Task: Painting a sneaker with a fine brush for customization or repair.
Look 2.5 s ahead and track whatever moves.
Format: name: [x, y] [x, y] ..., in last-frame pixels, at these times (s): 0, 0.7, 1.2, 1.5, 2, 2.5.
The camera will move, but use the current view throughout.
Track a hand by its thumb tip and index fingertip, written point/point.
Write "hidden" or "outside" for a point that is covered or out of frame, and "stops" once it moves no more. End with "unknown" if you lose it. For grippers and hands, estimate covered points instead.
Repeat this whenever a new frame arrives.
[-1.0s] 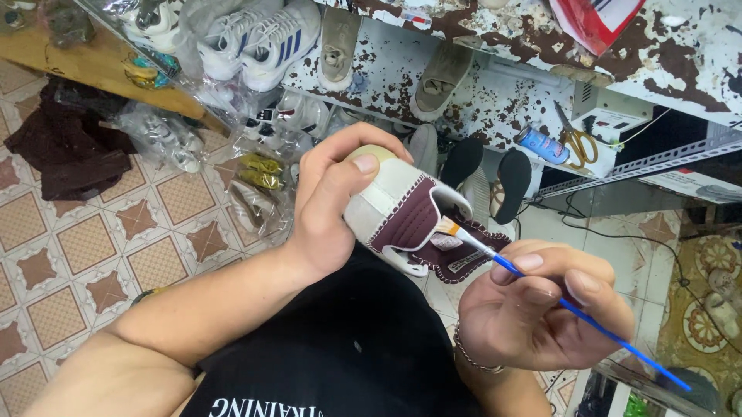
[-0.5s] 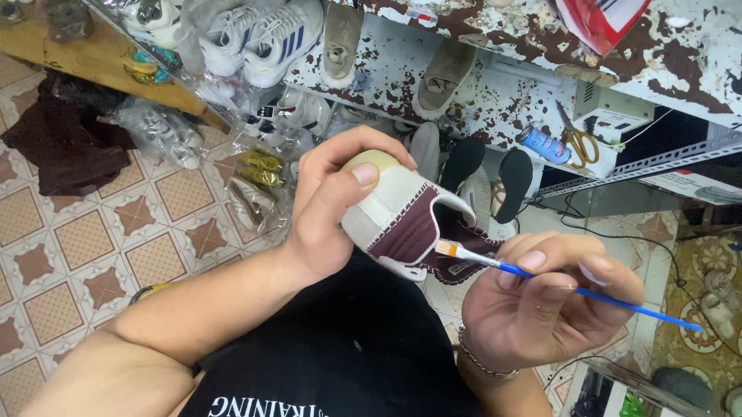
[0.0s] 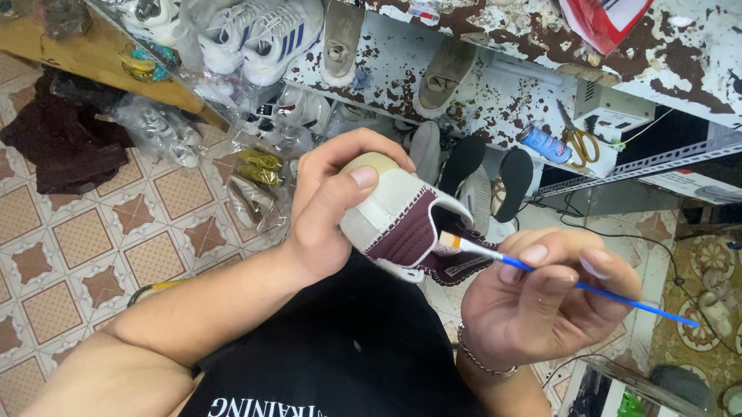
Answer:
white and maroon sneaker: [408, 225] [407, 228] [407, 230] [383, 192] [328, 73] [374, 180]
blue-handled paintbrush: [568, 280] [564, 276] [565, 273] [623, 291] [612, 286] [606, 283]
left hand: [365, 181]/[404, 170] [366, 184]/[406, 175] [365, 189]/[406, 179] [317, 134]/[362, 135] [182, 35]/[246, 23] [289, 18]/[354, 80]
right hand: [562, 273]/[585, 255] [564, 279]/[578, 253] [556, 268]/[575, 249] [641, 300]/[646, 279] unknown

